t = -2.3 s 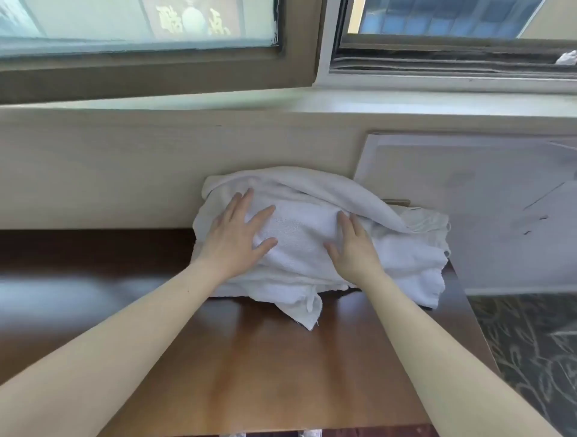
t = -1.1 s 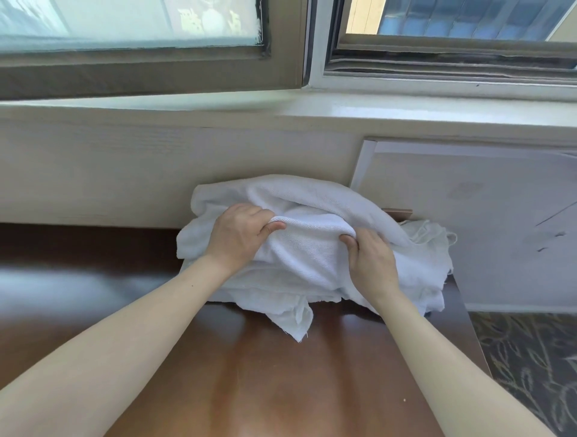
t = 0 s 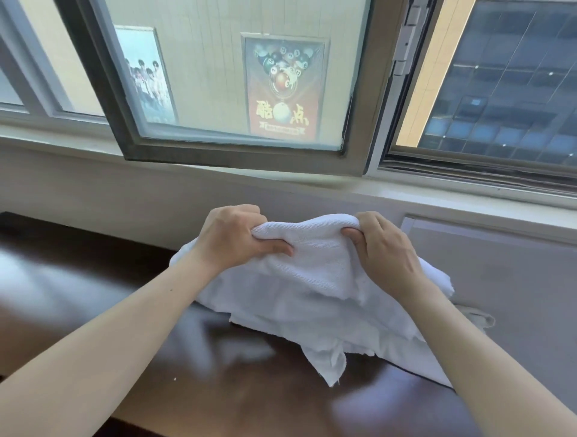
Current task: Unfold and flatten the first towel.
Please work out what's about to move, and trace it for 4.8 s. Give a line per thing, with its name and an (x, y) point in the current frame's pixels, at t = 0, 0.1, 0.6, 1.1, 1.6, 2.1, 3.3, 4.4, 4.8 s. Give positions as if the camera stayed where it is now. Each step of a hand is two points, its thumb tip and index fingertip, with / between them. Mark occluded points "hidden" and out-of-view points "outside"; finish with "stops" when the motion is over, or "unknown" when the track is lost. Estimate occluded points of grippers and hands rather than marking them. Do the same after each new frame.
white terry towel: (308, 270) (277, 270) outside outside outside outside (6, 305) (42, 277) (14, 279)
left hand: (291, 246)/(249, 242) (255, 240)/(216, 239) outside outside outside outside outside/(5, 251) outside outside
right hand: (349, 223)/(358, 228) (318, 217)/(332, 223) (21, 215)/(83, 222) outside outside/(8, 173) outside (73, 294)/(80, 286) (100, 301)/(126, 295) (93, 312)/(106, 312)

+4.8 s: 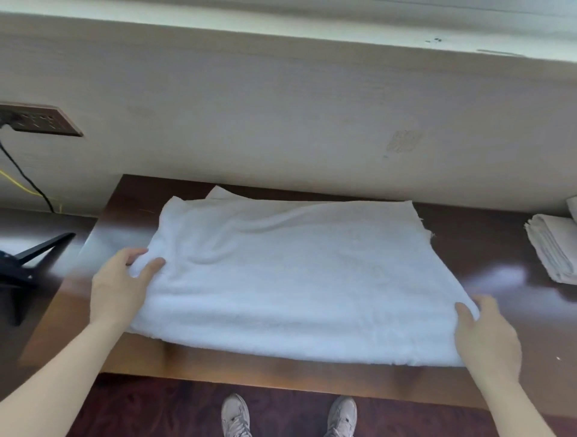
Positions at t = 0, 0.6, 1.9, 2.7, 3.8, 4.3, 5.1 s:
white terry towel: (296, 279) (297, 307) (304, 315) (312, 321) (312, 321) (312, 318) (306, 317)
left hand: (160, 259)/(146, 252) (180, 240)/(169, 267) (175, 248)/(186, 256) (284, 301)/(285, 278) (236, 316)/(221, 293) (218, 255)/(210, 256) (255, 255)/(247, 249)
right hand: (462, 308)/(471, 303) (437, 294)/(445, 287) (483, 379)/(458, 360) (354, 313)/(361, 296) (402, 361)/(442, 375) (431, 390)/(476, 394) (414, 338)/(444, 346)

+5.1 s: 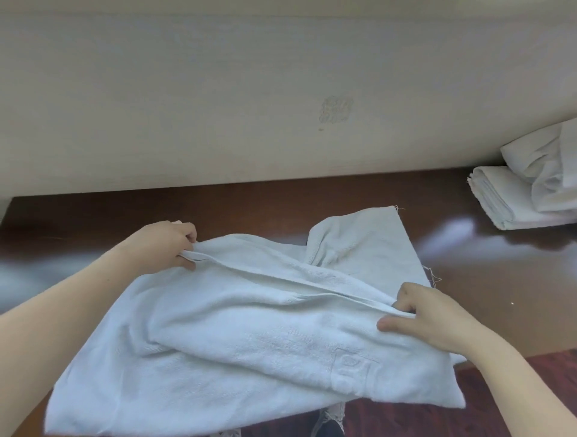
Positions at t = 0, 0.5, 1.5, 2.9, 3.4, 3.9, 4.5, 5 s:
white terry towel: (261, 324) (255, 327) (257, 320) (274, 292) (267, 296) (269, 284) (268, 289) (268, 289)
left hand: (196, 265)/(186, 260) (188, 270)/(172, 269) (182, 248)/(153, 260) (164, 201)/(149, 207) (145, 221)/(150, 213) (116, 197)/(117, 199) (251, 255)/(243, 227) (204, 246)/(188, 219)
right hand: (376, 324)/(408, 322) (371, 330)/(392, 344) (345, 236)/(359, 243) (360, 187)/(387, 192) (373, 208)/(376, 199) (383, 182)/(393, 181) (271, 235)/(280, 210) (316, 222)/(326, 201)

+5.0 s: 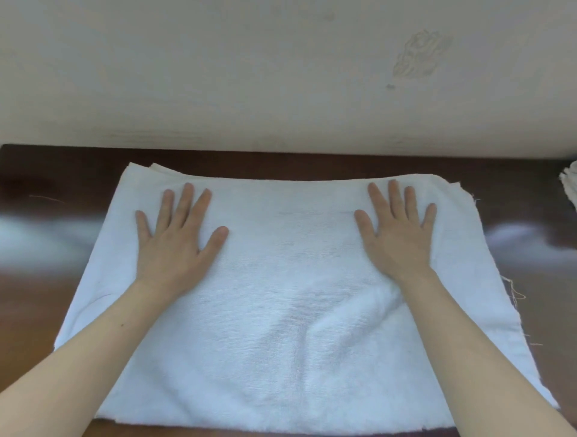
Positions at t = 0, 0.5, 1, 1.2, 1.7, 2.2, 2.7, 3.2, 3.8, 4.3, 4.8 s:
left hand: (220, 227)/(203, 192) (412, 251)/(398, 210) (404, 243)/(387, 204) (406, 242)/(387, 204) (423, 268)/(408, 225) (426, 281)/(416, 240) (416, 308)/(409, 264) (320, 285)/(312, 239) (237, 270)/(222, 229) (186, 241)/(170, 200) (131, 192)/(125, 173)
right hand: (362, 211)/(376, 185) (426, 242)/(432, 213) (466, 218)/(480, 196) (423, 222)/(431, 196) (446, 285)/(452, 255) (472, 323)/(507, 300) (435, 312)/(453, 281) (433, 300)/(459, 274) (262, 263)/(276, 228) stops

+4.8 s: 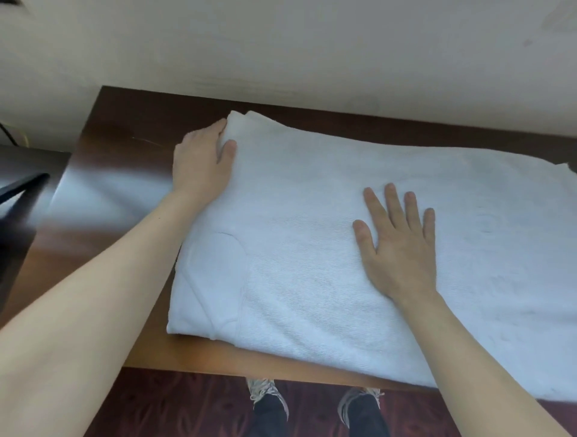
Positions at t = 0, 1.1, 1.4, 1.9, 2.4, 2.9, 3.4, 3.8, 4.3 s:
white terry towel: (392, 257) (371, 253) (362, 249) (360, 252) (354, 246) (365, 248) stops
left hand: (231, 141)/(221, 122) (231, 130)/(217, 147) (221, 132)/(204, 137) (244, 125)/(236, 133) (218, 112)/(211, 114) (283, 160)/(275, 125) (289, 218)/(277, 179) (282, 204)/(252, 176) (432, 260)/(414, 219)
right hand: (362, 221)/(373, 189) (309, 180)/(326, 144) (301, 173)/(320, 141) (311, 157)/(324, 130) (326, 153)/(339, 130) (299, 166)/(312, 135) (311, 204)/(323, 169) (448, 237)/(465, 207) (569, 281)/outside

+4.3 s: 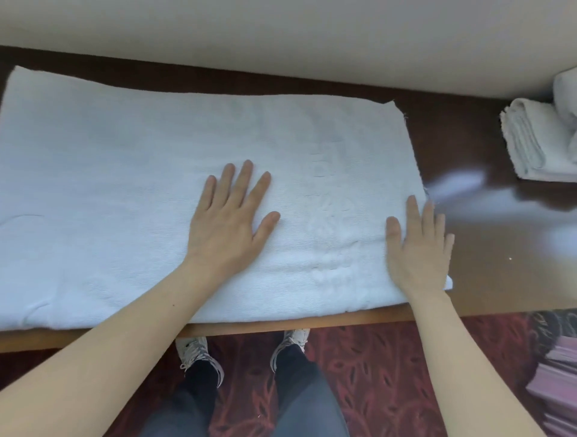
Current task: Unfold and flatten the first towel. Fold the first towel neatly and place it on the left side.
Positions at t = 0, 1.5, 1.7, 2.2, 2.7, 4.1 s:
white terry towel: (207, 205) (230, 206) (226, 205) (225, 209) (226, 209) (189, 212)
left hand: (273, 212)/(261, 175) (391, 197)/(371, 163) (434, 160)/(394, 147) (406, 156)/(380, 131) (427, 137)/(378, 135) (157, 105)/(136, 142)
right hand: (393, 220)/(414, 197) (399, 213)/(407, 233) (396, 215)/(399, 222) (390, 215)/(403, 207) (404, 211)/(404, 225) (93, 226)/(183, 260)

